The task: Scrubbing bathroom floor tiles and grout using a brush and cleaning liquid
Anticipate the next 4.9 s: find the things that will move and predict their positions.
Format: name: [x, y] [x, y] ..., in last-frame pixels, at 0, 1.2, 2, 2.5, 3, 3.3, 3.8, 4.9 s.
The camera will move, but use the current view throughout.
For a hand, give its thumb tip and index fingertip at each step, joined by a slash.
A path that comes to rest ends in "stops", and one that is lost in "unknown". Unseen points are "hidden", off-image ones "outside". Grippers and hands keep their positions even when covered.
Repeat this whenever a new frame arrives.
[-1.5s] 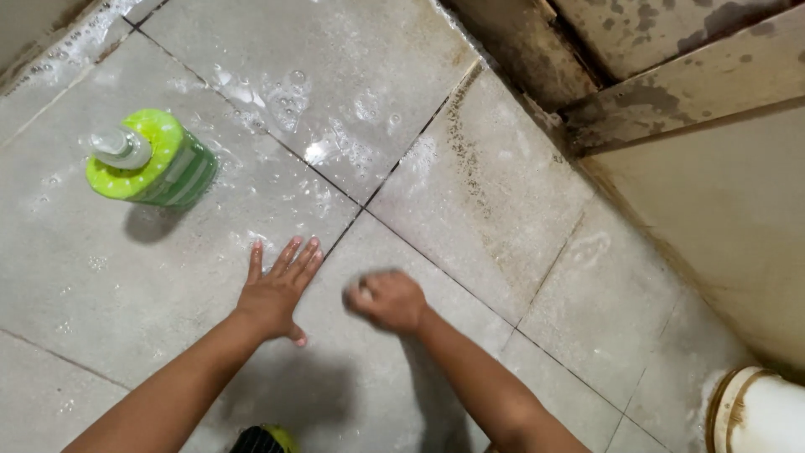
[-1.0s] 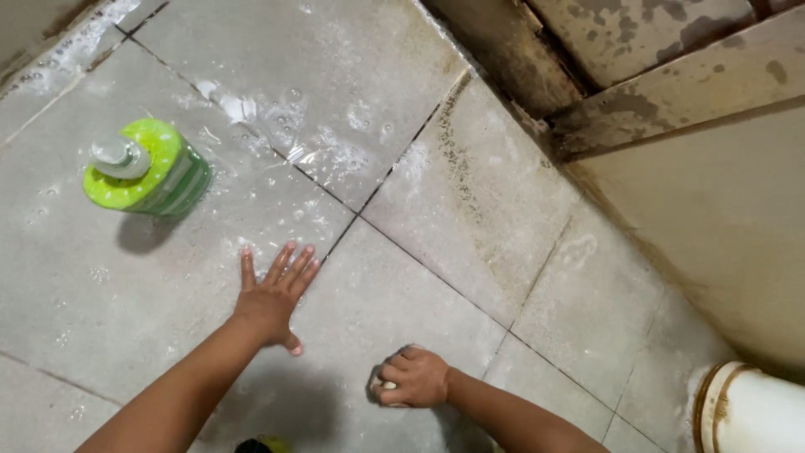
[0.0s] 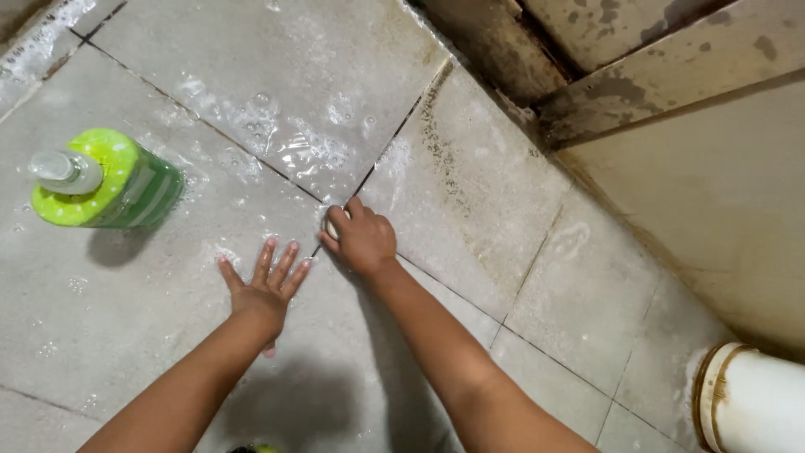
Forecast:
small white scrub brush: [335, 229] [386, 325] [360, 238] [449, 279] [382, 223] [517, 280] [324, 246] [292, 218]
right hand: [322, 239]/[336, 222] [373, 331]/[383, 313] [347, 243]/[358, 227] [433, 285]/[446, 268] [370, 221]/[383, 211] [499, 270]/[520, 271] [311, 255]/[328, 238] [283, 225]/[296, 208]

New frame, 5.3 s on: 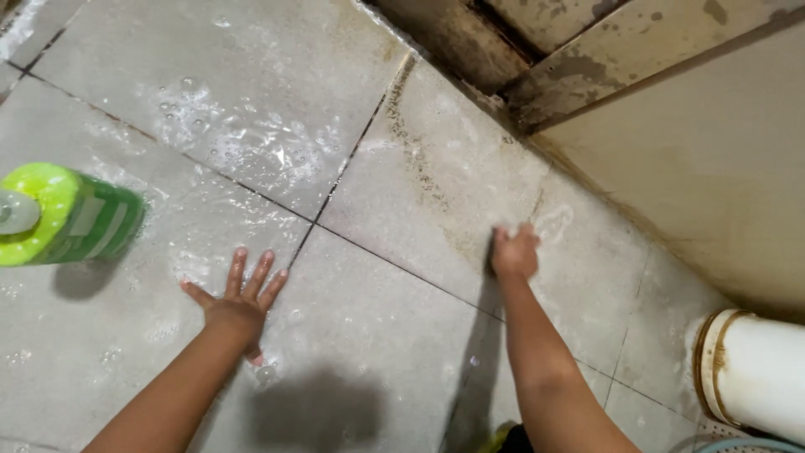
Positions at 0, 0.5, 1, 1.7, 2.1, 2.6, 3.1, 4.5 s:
small white scrub brush: [507, 239] [412, 234] [204, 398] [460, 277] [211, 393] [542, 353] [238, 405] [544, 291]
left hand: [255, 364]/[279, 277] [250, 366]/[279, 278] [126, 338]/[121, 344] [122, 329]/[126, 292] [151, 350]/[163, 315] [196, 333]/[215, 288] [215, 332]/[221, 290] [241, 299]/[256, 250]
right hand: [493, 228]/[511, 232] [400, 237]/[419, 232] [196, 404]/[203, 375] [448, 274]/[467, 272] [210, 405]/[214, 372] [535, 330]/[553, 342] [235, 412]/[237, 377] [536, 280]/[555, 284]

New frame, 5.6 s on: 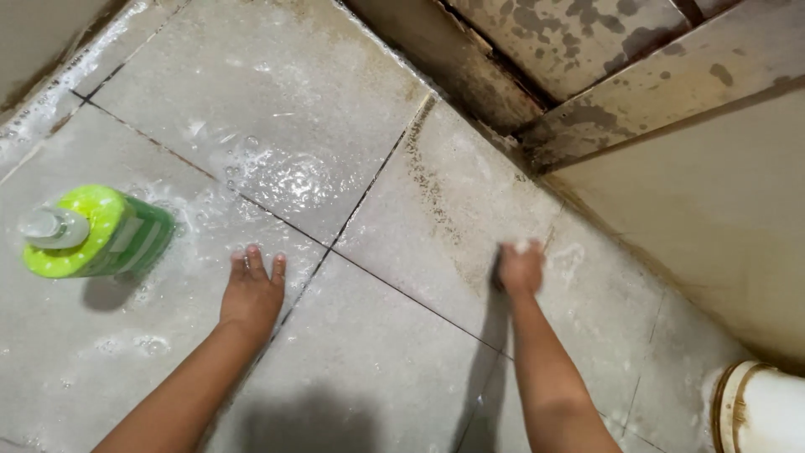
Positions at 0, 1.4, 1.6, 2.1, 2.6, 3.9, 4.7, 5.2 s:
small white scrub brush: [516, 254] [547, 355] [521, 331] [275, 363] [554, 389] [471, 345] [533, 369] [279, 332]
left hand: [261, 299]/[280, 260] [254, 339]/[266, 302] [281, 339]/[297, 300] [269, 345]/[271, 306] [302, 377]/[316, 334] [280, 365]/[281, 339] [287, 374]/[306, 337] [272, 325]/[271, 280]
right hand: [503, 247]/[527, 248] [537, 335]/[560, 346] [508, 323]/[531, 329] [270, 378]/[284, 353] [547, 374]/[566, 389] [457, 344]/[482, 339] [520, 356]/[539, 365] [275, 348]/[283, 315]

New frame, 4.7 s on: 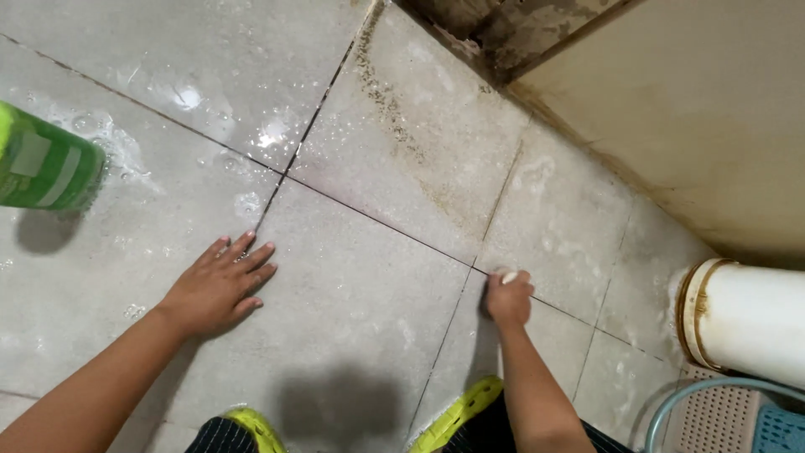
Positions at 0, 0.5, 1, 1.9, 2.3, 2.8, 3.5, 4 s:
small white scrub brush: [506, 281] [245, 261] [488, 174] [322, 54] [586, 212] [402, 197] [453, 206] [123, 371]
left hand: [260, 301]/[275, 265] [233, 251]/[226, 208] [323, 235]/[309, 195] [348, 212]/[321, 172] [355, 208]/[327, 168] [335, 208]/[321, 178] [228, 246]/[184, 222] [1, 246]/outside
right hand: [493, 269]/[512, 277] [242, 276]/[248, 245] [471, 175]/[496, 168] [314, 57]/[330, 42] [572, 196]/[590, 214] [395, 207]/[418, 183] [435, 204]/[464, 195] [122, 384]/[106, 338]

